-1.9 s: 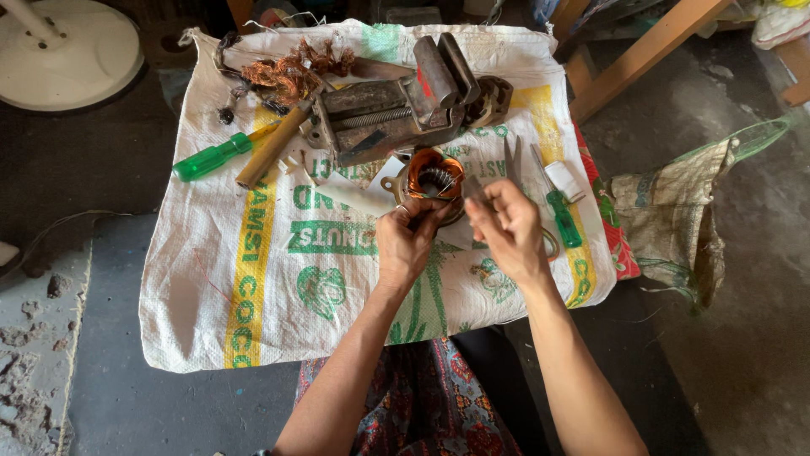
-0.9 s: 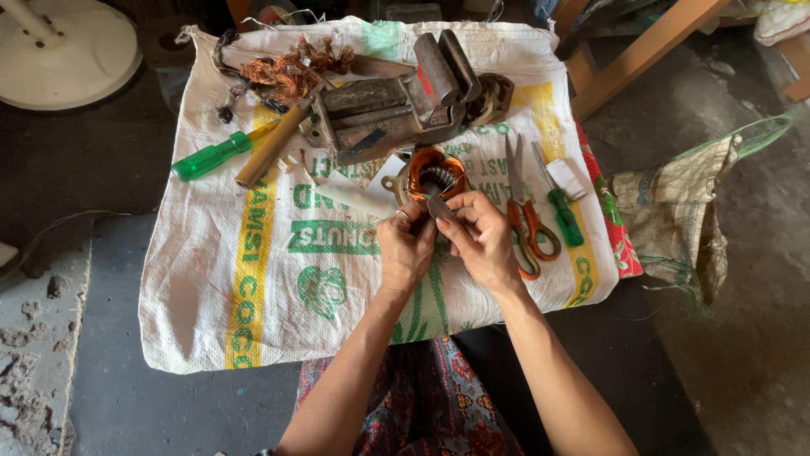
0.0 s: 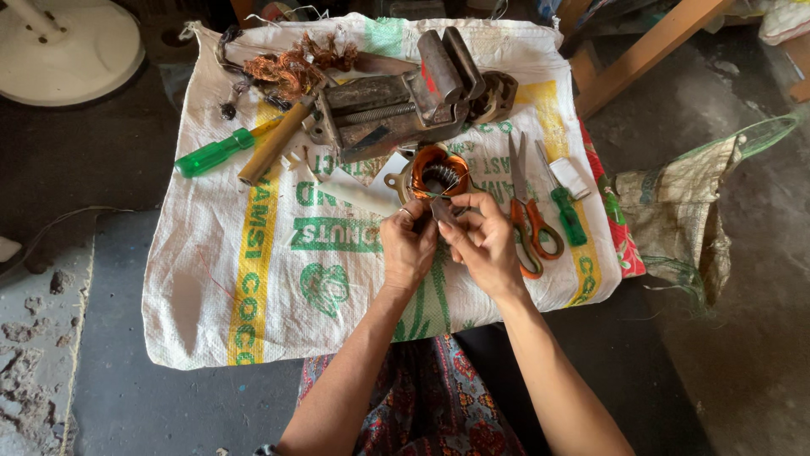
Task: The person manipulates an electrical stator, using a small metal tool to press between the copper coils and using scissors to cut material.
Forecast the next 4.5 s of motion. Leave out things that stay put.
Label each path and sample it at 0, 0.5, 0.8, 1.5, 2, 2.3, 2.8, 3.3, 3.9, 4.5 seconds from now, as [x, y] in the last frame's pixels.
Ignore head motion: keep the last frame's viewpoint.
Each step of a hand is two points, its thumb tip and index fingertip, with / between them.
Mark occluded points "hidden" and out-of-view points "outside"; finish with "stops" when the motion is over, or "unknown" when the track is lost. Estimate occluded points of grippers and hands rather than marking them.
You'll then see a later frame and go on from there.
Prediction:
small flat metal blade: [444, 214] [453, 207] [473, 200] [443, 210] [454, 205] [468, 204] [444, 213] [453, 210] [474, 209] [477, 222]
left hand: [433, 211]/[430, 220] [440, 209]/[437, 203] [441, 209]/[441, 205] [437, 212]/[432, 212] [442, 209]/[438, 208] [446, 210]/[442, 207] [436, 211]/[436, 207] [439, 211]/[439, 205] stops
right hand: [441, 226]/[452, 208] [451, 217]/[455, 208] [468, 216]/[474, 202] [443, 220]/[450, 212] [453, 218]/[460, 209] [470, 218]/[475, 207] [442, 223]/[451, 207] [454, 219]/[458, 210] [469, 225]/[476, 211] [470, 238]/[483, 215]

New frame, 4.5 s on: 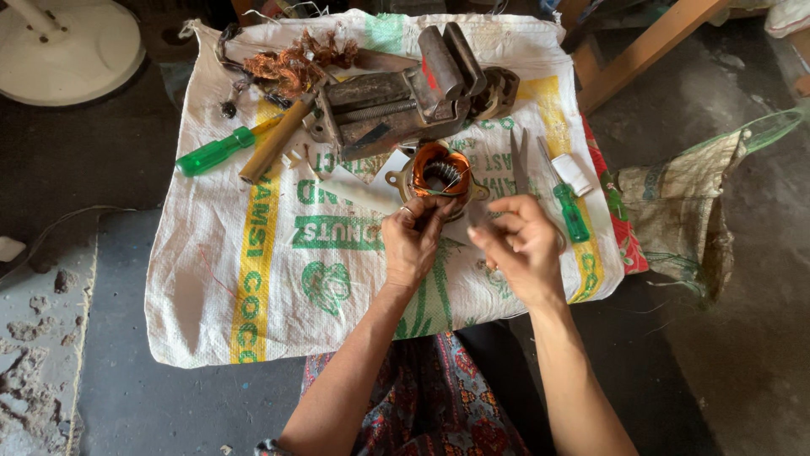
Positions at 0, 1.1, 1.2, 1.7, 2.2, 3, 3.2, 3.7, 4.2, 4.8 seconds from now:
small flat metal blade: [480, 218] [465, 209] [466, 209] [473, 199] [463, 198] [503, 191] [498, 188] [487, 200] [476, 212] [469, 214]
left hand: [448, 204]/[448, 201] [445, 207]/[443, 202] [446, 206]/[444, 202] [447, 207]/[447, 201] [445, 205]/[442, 199] [449, 206]/[447, 196] [443, 210]/[438, 201] [460, 214]/[464, 224] [453, 227]/[455, 228] [453, 227]/[453, 229]
right hand: [473, 235]/[486, 211] [461, 223]/[463, 202] [462, 223]/[463, 201] [455, 216]/[476, 179] [448, 205]/[464, 184] [485, 199]/[507, 177] [491, 202]/[505, 171] [484, 213]/[497, 186] [465, 212]/[461, 204] [467, 215]/[456, 207]

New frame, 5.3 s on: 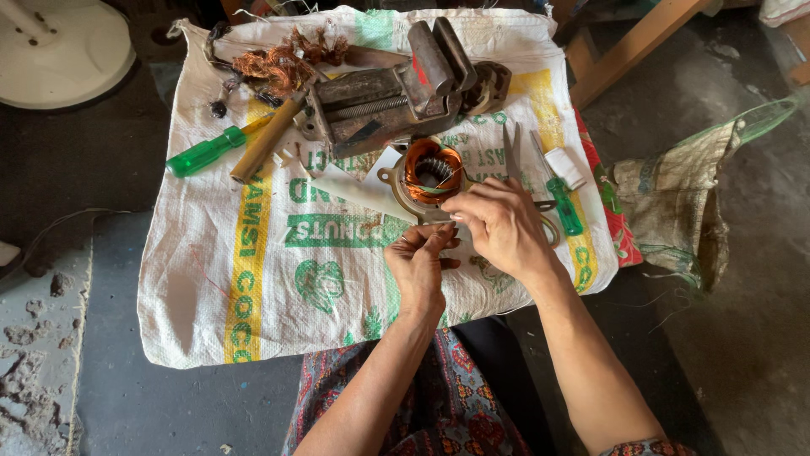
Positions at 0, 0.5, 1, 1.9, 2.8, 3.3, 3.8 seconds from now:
right hand: [459, 212]/[449, 203] [466, 234]/[457, 204] [463, 212]/[460, 207] stops

